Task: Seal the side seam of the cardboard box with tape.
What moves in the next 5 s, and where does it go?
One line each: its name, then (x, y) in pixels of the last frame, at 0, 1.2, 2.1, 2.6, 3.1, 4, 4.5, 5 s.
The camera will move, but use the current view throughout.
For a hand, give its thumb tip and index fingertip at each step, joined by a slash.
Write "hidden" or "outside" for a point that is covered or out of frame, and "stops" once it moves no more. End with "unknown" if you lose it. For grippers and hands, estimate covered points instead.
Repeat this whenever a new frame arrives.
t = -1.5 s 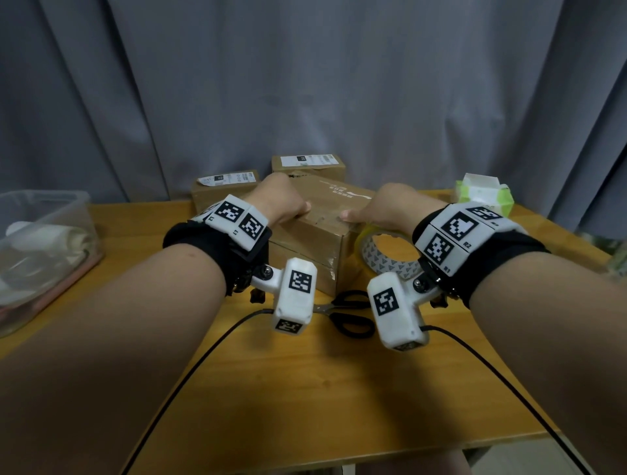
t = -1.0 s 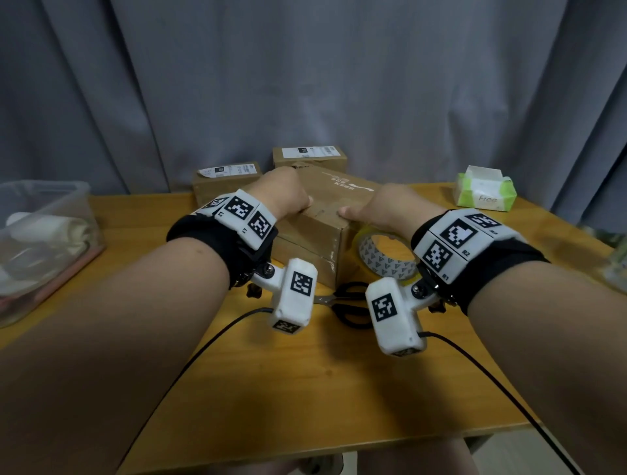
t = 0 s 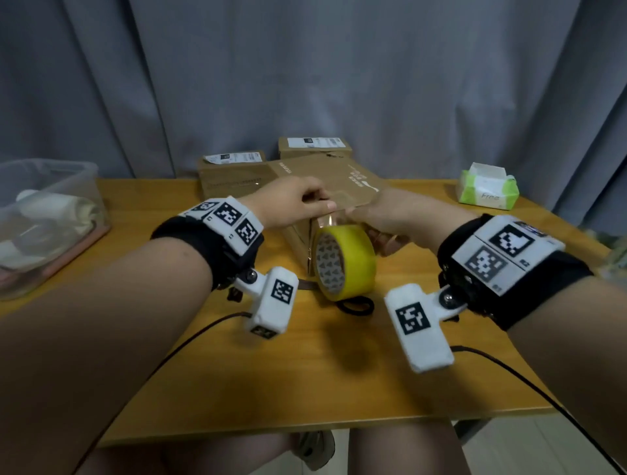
large cardboard box with white print: (321, 208) (350, 198) (344, 201) (347, 201) (348, 202) (347, 204) (344, 228) (344, 228)
yellowish packing tape roll: (343, 261) (276, 229) (274, 237) (272, 251) (279, 244) (287, 249) (288, 249) (293, 261)
black-handled scissors: (338, 296) (338, 296) (338, 296) (338, 296) (338, 296) (338, 296) (326, 288) (399, 245)
left hand: (335, 206)/(328, 200) (293, 180)/(289, 185) (297, 223)/(288, 204) (296, 226)/(293, 212) (297, 227)/(293, 204) (306, 223)/(298, 209) (309, 225)/(299, 208) (317, 219)/(302, 221)
right hand: (345, 209)/(357, 227) (320, 180)/(333, 177) (298, 203)/(322, 173) (303, 202)/(325, 169) (309, 210)/(328, 169) (311, 180)/(321, 180) (349, 307)/(354, 288) (398, 273)/(409, 257)

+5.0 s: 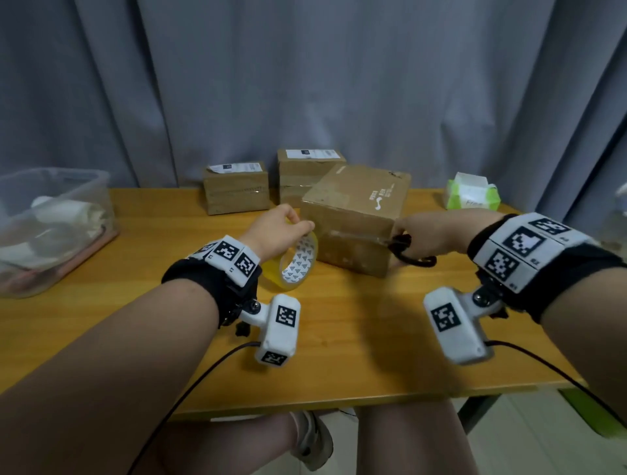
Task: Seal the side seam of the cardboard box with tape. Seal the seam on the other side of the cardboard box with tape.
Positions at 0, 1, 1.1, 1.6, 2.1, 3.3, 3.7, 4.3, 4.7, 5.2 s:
large cardboard box with white print: (355, 215) (355, 215) (355, 215) (355, 215) (355, 215) (353, 206) stops
yellowish packing tape roll: (293, 260) (282, 268) (282, 269) (280, 267) (280, 267) (260, 256) (265, 239) (267, 242) (261, 237) (266, 248)
black-handled scissors: (390, 246) (342, 255) (343, 256) (338, 255) (341, 257) (332, 276) stops
left hand: (315, 221)/(301, 223) (298, 228)/(297, 245) (300, 229)/(295, 245) (297, 237)/(291, 255) (298, 242)/(290, 252) (277, 217)/(278, 223) (278, 207)/(282, 208) (278, 213)/(282, 213) (278, 218)/(281, 209) (281, 209)/(279, 218)
right hand: (389, 268)/(398, 255) (319, 254)/(338, 276) (321, 256)/(338, 277) (323, 261)/(344, 275) (328, 265)/(341, 273) (305, 191)/(320, 169) (307, 218)/(320, 176) (280, 216)/(282, 219) (289, 205)/(289, 213) (288, 208)/(298, 187)

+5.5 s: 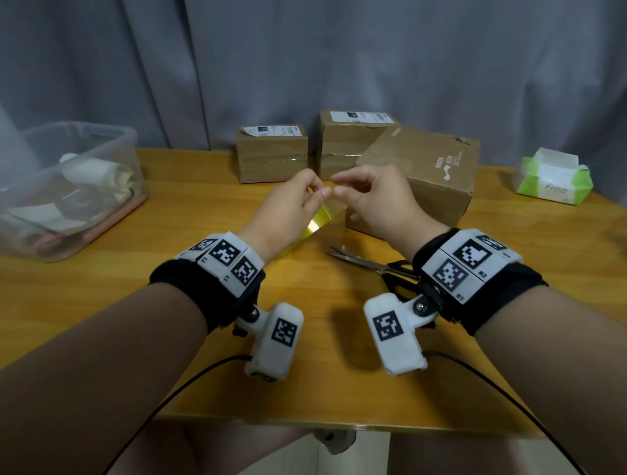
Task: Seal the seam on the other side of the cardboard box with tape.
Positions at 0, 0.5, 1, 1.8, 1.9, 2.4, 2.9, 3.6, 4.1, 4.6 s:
large cardboard box with white print: (416, 180) (416, 180) (421, 185) (395, 192) (396, 194) (397, 192) (377, 193) stops
yellowish packing tape roll: (310, 223) (292, 230) hidden hidden hidden (293, 228) stops
left hand: (331, 188)/(325, 194) (312, 201)/(299, 199) (392, 199)/(382, 167) (396, 173)/(365, 155) (410, 176)/(383, 158) (371, 201)/(364, 153) (367, 190)/(376, 170) (387, 169)/(380, 165) (386, 168)/(390, 155) (372, 171)/(370, 169)
right hand: (332, 185)/(328, 175) (356, 171)/(354, 175) (395, 167)/(390, 177) (439, 167)/(437, 162) (432, 167)/(437, 160) (433, 210)/(437, 158) (390, 163)/(374, 158) (390, 161)/(371, 155) (382, 167)/(371, 165) (374, 167)/(370, 161)

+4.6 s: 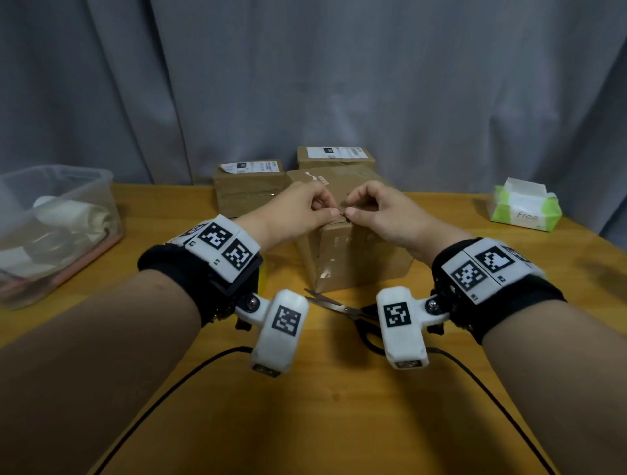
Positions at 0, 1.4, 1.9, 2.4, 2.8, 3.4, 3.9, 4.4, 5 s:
yellowish packing tape roll: (259, 276) (275, 205) (277, 200) (253, 213) (261, 215) (264, 222) (267, 222) (270, 234) (276, 243)
left hand: (339, 210)/(337, 208) (286, 189)/(279, 193) (283, 138)/(262, 181) (292, 174)/(258, 192) (301, 185)/(268, 188) (309, 196)/(274, 196) (311, 195)/(276, 194) (315, 201)/(288, 197) (321, 206)/(293, 207)
right hand: (336, 209)/(335, 202) (289, 184)/(295, 189) (322, 163)/(331, 178) (338, 177)/(350, 186) (339, 185)/(352, 186) (350, 192)/(354, 200) (351, 185)/(357, 189) (356, 190)/(360, 192) (320, 219)/(320, 194)

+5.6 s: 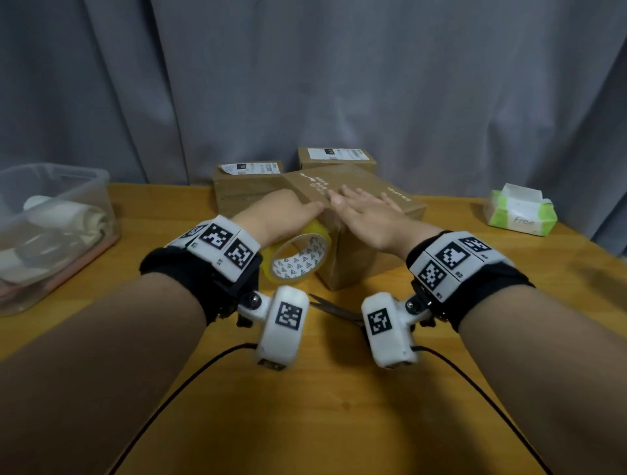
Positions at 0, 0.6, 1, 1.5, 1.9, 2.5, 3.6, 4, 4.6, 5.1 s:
yellowish packing tape roll: (297, 254) (289, 252) (289, 274) (281, 274) (289, 276) (288, 274) (287, 283) stops
black-handled scissors: (355, 316) (355, 316) (355, 316) (355, 316) (355, 316) (355, 316) (398, 308) (355, 281) (343, 276) (345, 280)
left hand: (327, 199)/(313, 218) (309, 234)/(305, 219) (315, 249)/(313, 232) (310, 252)/(302, 240) (320, 252)/(315, 240) (319, 247)/(311, 241) (311, 244)/(303, 254) (307, 247)/(307, 251) (311, 251)/(305, 250) (310, 256)/(308, 258)
right hand: (335, 198)/(328, 189) (321, 209)/(329, 186) (319, 217)/(332, 185) (324, 220)/(338, 184) (321, 237)/(338, 197) (347, 201)/(358, 186) (392, 338)/(389, 321) (341, 286)/(346, 300) (326, 277)/(334, 293) (329, 290)/(342, 305)

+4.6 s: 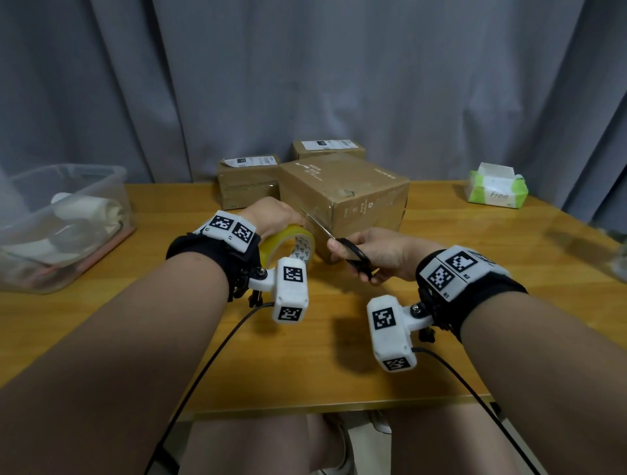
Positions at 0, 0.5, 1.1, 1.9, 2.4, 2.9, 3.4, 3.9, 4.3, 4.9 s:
yellowish packing tape roll: (287, 249) (287, 251) (271, 244) (274, 188) (280, 202) (278, 209) (275, 207) (278, 199) (281, 176) (272, 184)
black-handled scissors: (338, 242) (340, 244) (327, 273) stops
left hand: (309, 222)/(304, 224) (309, 225)/(307, 229) (288, 203)/(290, 207) (274, 144)/(279, 147) (285, 160)/(290, 164) (284, 168)/(290, 169) (283, 166)/(287, 167) (290, 163)/(290, 160) (288, 169)/(275, 153) (294, 164)/(287, 150)
right hand: (323, 238)/(331, 258) (327, 249)/(338, 265) (344, 234)/(339, 242) (309, 194)/(316, 169) (321, 170)/(329, 166) (327, 171)/(336, 161) (298, 149)/(305, 166) (289, 168)/(297, 172) (298, 156)/(306, 162) (318, 149)/(329, 152)

